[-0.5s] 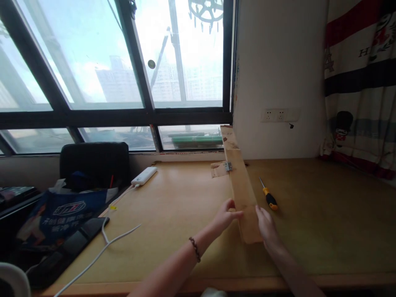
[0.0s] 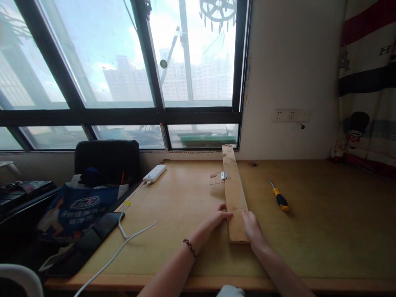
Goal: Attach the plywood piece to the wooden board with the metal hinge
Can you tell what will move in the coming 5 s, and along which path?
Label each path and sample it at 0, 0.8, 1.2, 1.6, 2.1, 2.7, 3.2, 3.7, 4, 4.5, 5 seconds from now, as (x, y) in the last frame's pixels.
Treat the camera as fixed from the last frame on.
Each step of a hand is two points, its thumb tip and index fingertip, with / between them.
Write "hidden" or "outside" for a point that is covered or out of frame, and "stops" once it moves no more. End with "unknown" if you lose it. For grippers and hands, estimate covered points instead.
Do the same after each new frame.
yellow and black screwdriver: (278, 197) (278, 197) (278, 196) (280, 196) (263, 171) (236, 159) (235, 161) stops
left hand: (233, 215)/(233, 208) (236, 217)/(232, 215) (225, 202)/(225, 202) (226, 190)/(227, 187) (223, 181)/(226, 180) (225, 179)/(228, 179) stops

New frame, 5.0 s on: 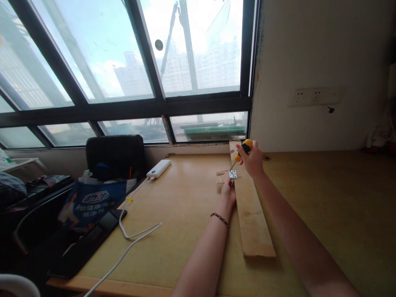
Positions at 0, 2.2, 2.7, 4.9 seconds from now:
right hand: (239, 146)/(245, 146) (238, 153)/(244, 146) (236, 159)/(238, 149) (238, 151)/(244, 149)

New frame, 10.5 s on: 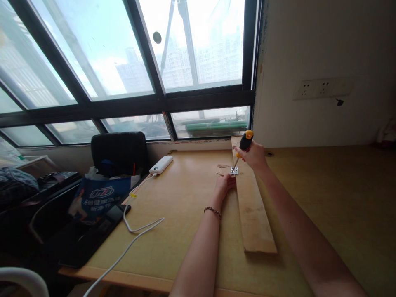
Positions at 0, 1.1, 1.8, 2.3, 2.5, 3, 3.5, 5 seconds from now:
yellow and black screwdriver: (243, 149) (243, 149) (242, 150) (241, 149) (243, 149) (244, 150) (244, 149) (265, 144)
right hand: (236, 148)/(242, 146) (235, 149)/(244, 150) (234, 150)/(243, 150) (236, 153)/(239, 148) (235, 150)/(243, 146) (237, 154)/(241, 150) (235, 150)/(242, 146) (260, 136)/(267, 139)

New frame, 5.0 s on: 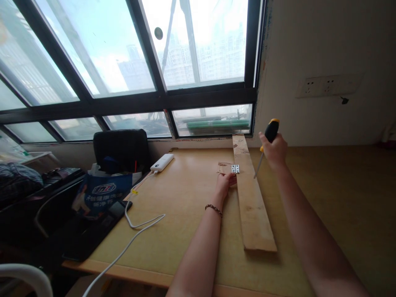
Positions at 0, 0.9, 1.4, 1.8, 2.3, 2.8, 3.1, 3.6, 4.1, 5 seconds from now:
yellow and black screwdriver: (267, 142) (267, 179) (264, 174) stops
left hand: (235, 173)/(234, 172) (234, 173)/(234, 172) (234, 172)/(234, 171) (234, 172)/(235, 172) (233, 172)/(234, 172) (218, 168)/(216, 168) (231, 173)/(229, 168) (234, 172)/(232, 172) unknown
right hand: (262, 134)/(269, 137) (259, 173)/(264, 172) (234, 177)/(233, 158) (234, 175)/(234, 161) stops

